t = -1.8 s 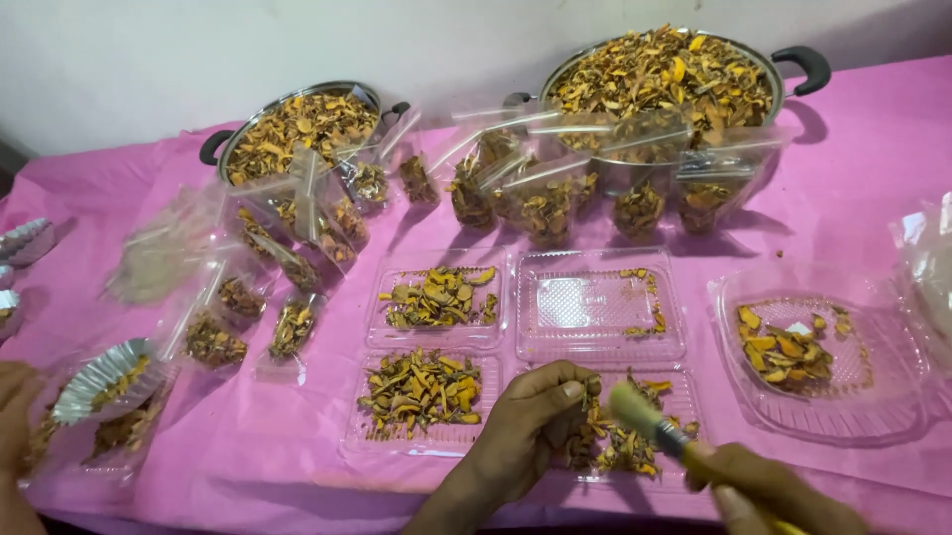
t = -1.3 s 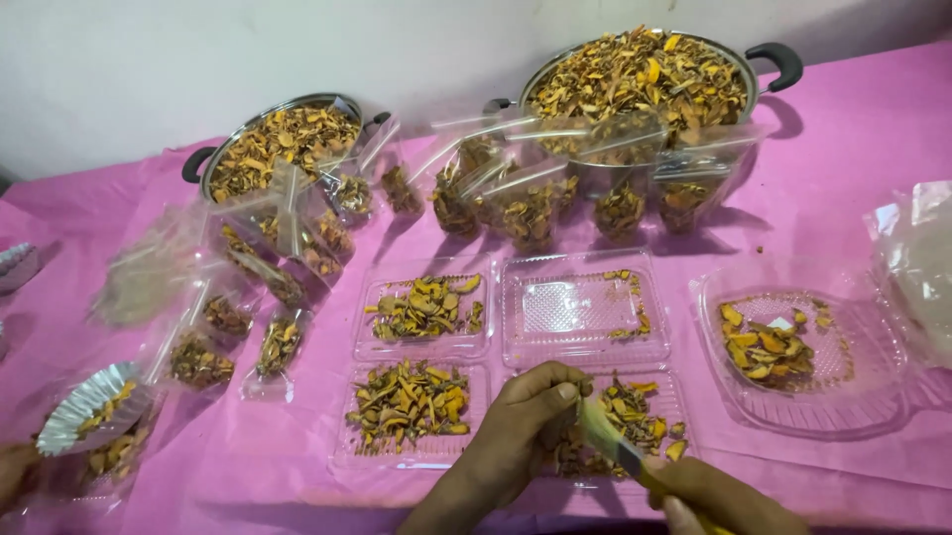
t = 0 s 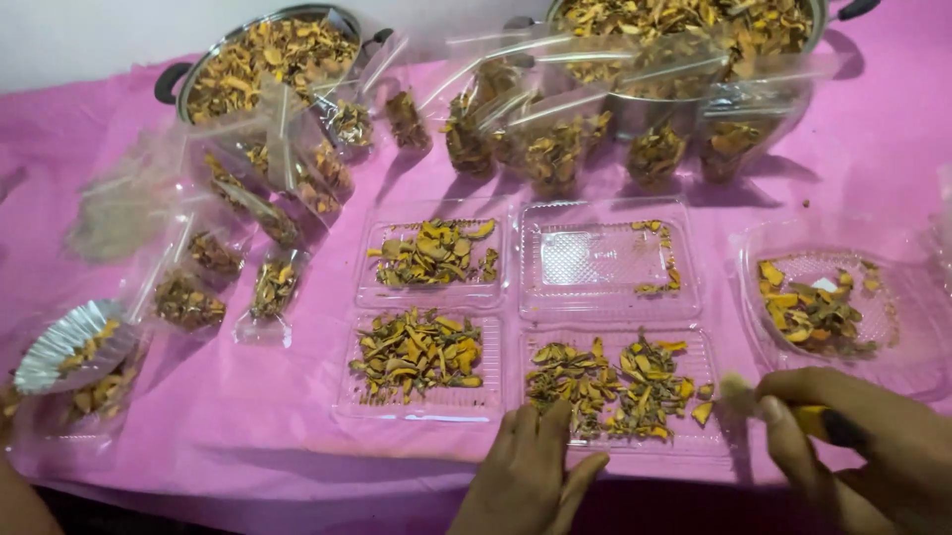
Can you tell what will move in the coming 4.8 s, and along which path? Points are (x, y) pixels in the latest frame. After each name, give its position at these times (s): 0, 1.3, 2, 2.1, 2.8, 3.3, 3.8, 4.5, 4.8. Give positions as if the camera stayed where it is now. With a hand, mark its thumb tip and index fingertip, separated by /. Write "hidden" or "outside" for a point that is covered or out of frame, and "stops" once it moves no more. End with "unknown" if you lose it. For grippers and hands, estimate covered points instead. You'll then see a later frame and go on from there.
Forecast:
yellow-handled paintbrush: (796, 415) (753, 416) (754, 415) (754, 415) (781, 412) (732, 409) (711, 412) (739, 431) (749, 431)
thin dark dried turmeric sliver: hidden hidden hidden hidden hidden (595, 351) (598, 347) (602, 317) (606, 316)
left hand: (609, 461)/(570, 411) (599, 402)/(582, 380) (565, 402)/(565, 396) (581, 396)/(565, 393) (585, 366)/(571, 376) (597, 369)/(584, 379) (595, 368)/(583, 379) (598, 339)/(591, 344) (598, 344)/(589, 351)
right hand: (767, 407)/(748, 402) (767, 410)/(747, 400) (767, 409)/(746, 398) (767, 409)/(746, 396) (802, 418)/(777, 396) (749, 441)/(721, 398) (729, 432)/(705, 400) (759, 453)/(731, 427) (773, 452)/(753, 422)

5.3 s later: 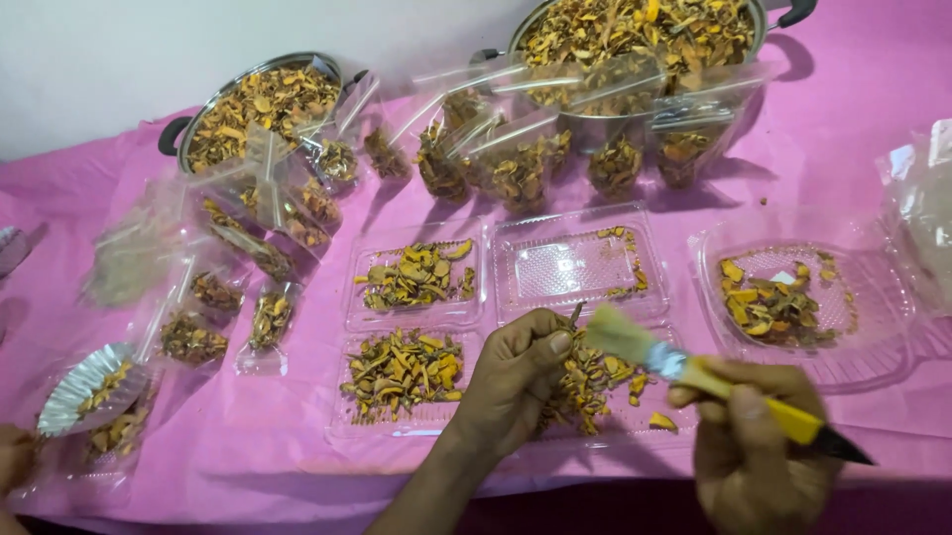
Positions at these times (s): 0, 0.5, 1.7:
yellow-handled paintbrush: (711, 380) (721, 415) (595, 366)
thin dark dried turmeric sliver: (574, 317) (619, 291) hidden
left hand: (564, 340)/(563, 341) (615, 314)/(607, 325) (589, 425)/(579, 375)
right hand: (742, 398)/(725, 374) (746, 421)/(716, 401) (784, 527)/(783, 472)

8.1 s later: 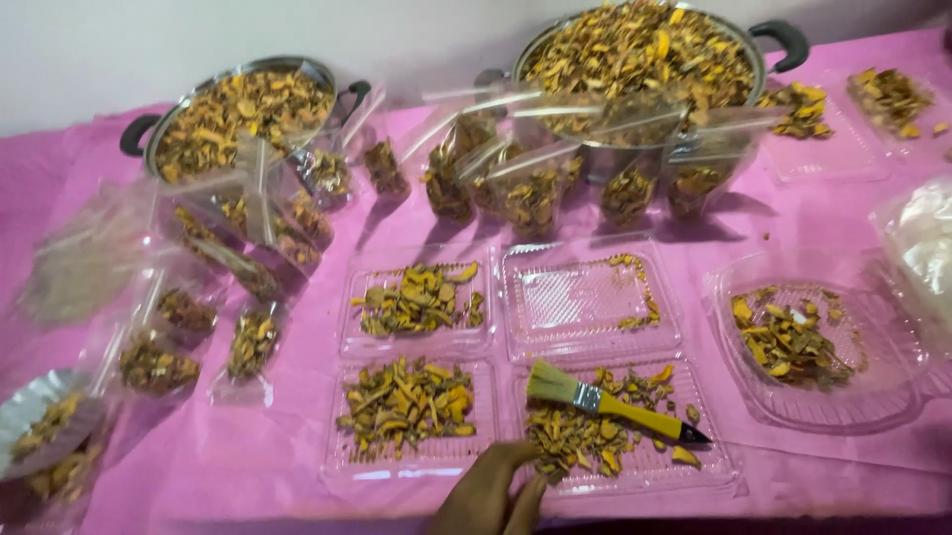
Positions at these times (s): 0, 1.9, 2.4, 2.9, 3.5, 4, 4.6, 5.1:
yellow-handled paintbrush: (613, 406) (699, 455) (756, 443) (657, 481) (721, 455) (728, 454) (722, 448) (689, 426)
small dried turmeric slice: hidden (602, 390) (594, 400) (578, 371) (831, 313) hidden hidden hidden
left hand: (548, 486)/(540, 462) (601, 405)/(593, 408) (591, 403)/(575, 409) (580, 374)/(568, 381) (788, 322)/(776, 338) (598, 467)/(595, 429) (573, 417)/(600, 391) (567, 405)/(555, 410)

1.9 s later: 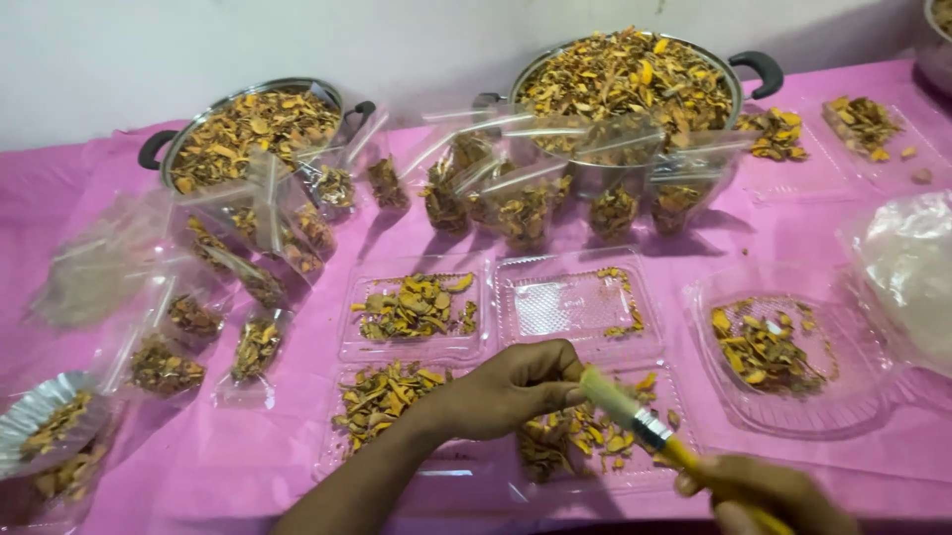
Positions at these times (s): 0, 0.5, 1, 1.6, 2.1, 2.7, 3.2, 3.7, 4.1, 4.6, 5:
yellow-handled paintbrush: (677, 450) (727, 437) (636, 473) (695, 448) (702, 448) (696, 442) (671, 426) (724, 485) (715, 462) (685, 467) (716, 497)
small dried turmeric slice: (583, 383) (575, 391) (561, 365) (793, 315) hidden hidden hidden hidden hidden hidden hidden
small dried turmeric slice: hidden hidden hidden hidden hidden hidden hidden (550, 392) (556, 389) (622, 369) (729, 308)
left hand: (582, 397)/(575, 400) (572, 394)/(557, 400) (562, 367)/(552, 374) (756, 324)/(744, 338) (579, 456)/(578, 422) (557, 410)/(583, 387) (551, 398)/(540, 403) (548, 403)/(534, 411) (551, 400)/(535, 413) (613, 365)/(590, 390) (706, 313)/(680, 328)
right hand: (727, 486)/(712, 475) (761, 494)/(730, 450) (675, 507)/(658, 475) (719, 477)/(714, 461) (726, 475)/(719, 452) (720, 471)/(710, 447) (696, 520)/(681, 446) (921, 430)/(890, 378) (846, 458)/(823, 421) (703, 521)/(698, 480) (757, 513)/(729, 529)

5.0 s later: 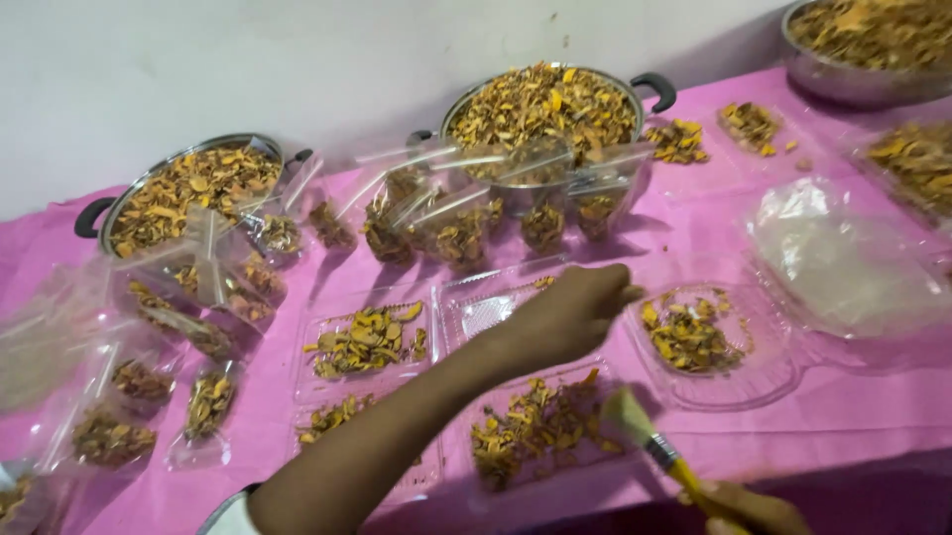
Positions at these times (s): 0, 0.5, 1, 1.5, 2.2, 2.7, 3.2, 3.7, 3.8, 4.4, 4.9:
yellow-handled paintbrush: (683, 474) (674, 416) (628, 438) (647, 445) (671, 438) (661, 430) (616, 439) (591, 442) (619, 449) (655, 430) (660, 422)
small dried turmeric slice: hidden hidden hidden hidden (546, 390) (540, 392) (523, 399) (509, 396) (522, 397) hidden hidden
left hand: (630, 298)/(608, 316) (530, 468)/(497, 441) (507, 464)/(506, 450) (498, 472)/(503, 443) (529, 409)/(542, 401) (533, 398)/(550, 396) (507, 412)/(530, 407) (515, 405)/(524, 406) (521, 400)/(529, 401) (700, 328)/(702, 297) (558, 441)/(542, 411)
right hand: (719, 482)/(696, 502) (698, 440)/(676, 447) (656, 458)/(633, 455) (674, 467)/(659, 449) (696, 447)/(684, 436) (696, 461)/(668, 433) (661, 459)/(627, 438) (636, 473)/(617, 448) (651, 470)/(633, 447) (677, 447)/(665, 430) (681, 444)/(670, 424)

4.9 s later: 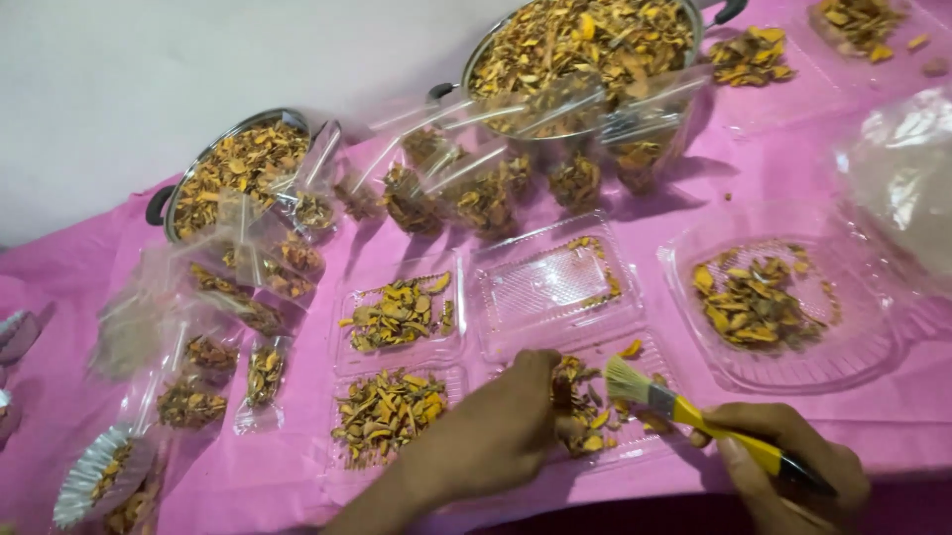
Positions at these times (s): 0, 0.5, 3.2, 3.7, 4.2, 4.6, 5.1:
yellow-handled paintbrush: (702, 419) (696, 420) hidden hidden (693, 423) (705, 434) (724, 417)
curled dried turmeric slice: hidden hidden (499, 356) (502, 347) (554, 324) hidden hidden
left hand: (579, 437)/(564, 402) (550, 436)/(559, 415) (500, 366)/(513, 363) (500, 352)/(517, 358) (563, 331)/(558, 348) (780, 252)/(742, 285) (575, 416)/(576, 369)

